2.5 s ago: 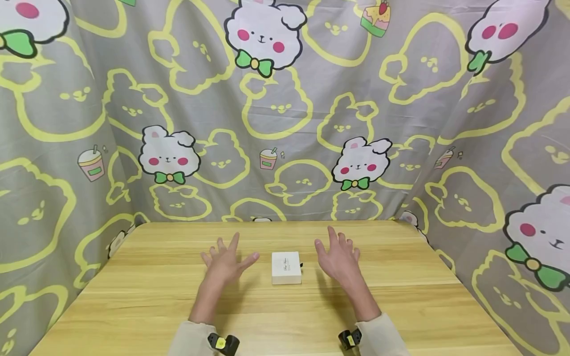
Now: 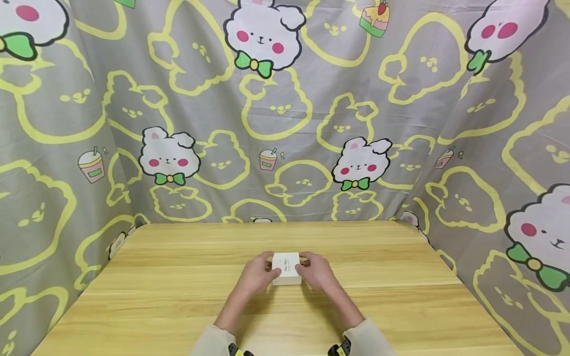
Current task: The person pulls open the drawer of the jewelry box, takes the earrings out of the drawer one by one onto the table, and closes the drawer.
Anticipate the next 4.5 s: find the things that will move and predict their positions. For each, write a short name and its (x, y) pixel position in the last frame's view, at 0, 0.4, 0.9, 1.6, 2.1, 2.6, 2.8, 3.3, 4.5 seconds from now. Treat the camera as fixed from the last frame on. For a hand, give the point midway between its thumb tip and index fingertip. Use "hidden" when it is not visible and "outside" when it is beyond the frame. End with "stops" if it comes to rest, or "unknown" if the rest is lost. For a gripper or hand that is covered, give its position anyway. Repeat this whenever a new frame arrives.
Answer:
left hand: (276, 264) (276, 264) (276, 266) (291, 266) stops

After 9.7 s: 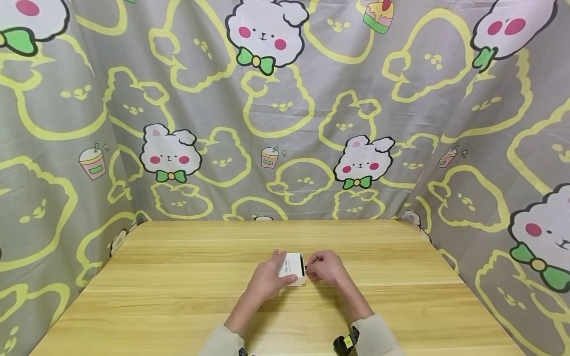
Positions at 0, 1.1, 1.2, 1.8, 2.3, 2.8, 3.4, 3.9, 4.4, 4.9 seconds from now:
right hand: (308, 271) (312, 271) (313, 271) (317, 271) (321, 271) (322, 272) (322, 273) (324, 266) (322, 257) (312, 259)

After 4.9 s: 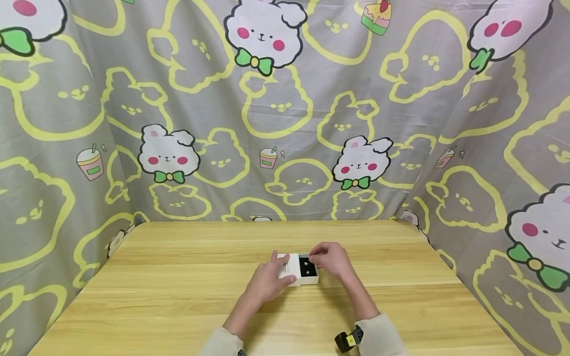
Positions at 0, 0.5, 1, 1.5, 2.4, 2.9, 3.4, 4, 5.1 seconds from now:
small silver earring: (307, 273) (307, 273) hidden hidden hidden hidden (306, 268) (307, 265) (325, 259)
right hand: (311, 259) (306, 269) (308, 271) (309, 274) (310, 275) (310, 274) (309, 274) (309, 270) (327, 259)

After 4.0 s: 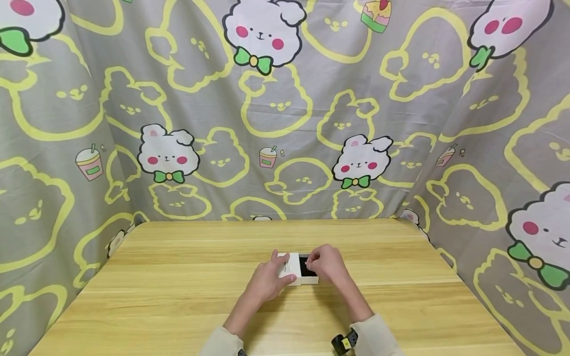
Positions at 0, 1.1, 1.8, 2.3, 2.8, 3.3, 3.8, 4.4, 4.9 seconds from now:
small silver earring: (307, 264) (325, 259) (332, 260) (335, 262) (336, 265) (337, 266) (337, 266) (338, 266) hidden
right hand: (309, 269) (327, 258) (333, 259) (338, 261) stops

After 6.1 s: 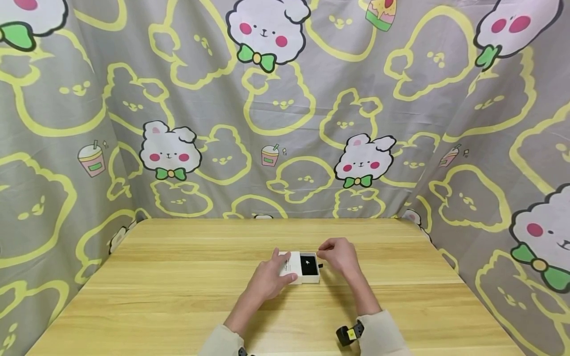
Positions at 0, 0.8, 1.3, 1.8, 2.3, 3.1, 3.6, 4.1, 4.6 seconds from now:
right hand: (320, 254) (308, 257) (305, 260) (305, 262) (305, 264) stops

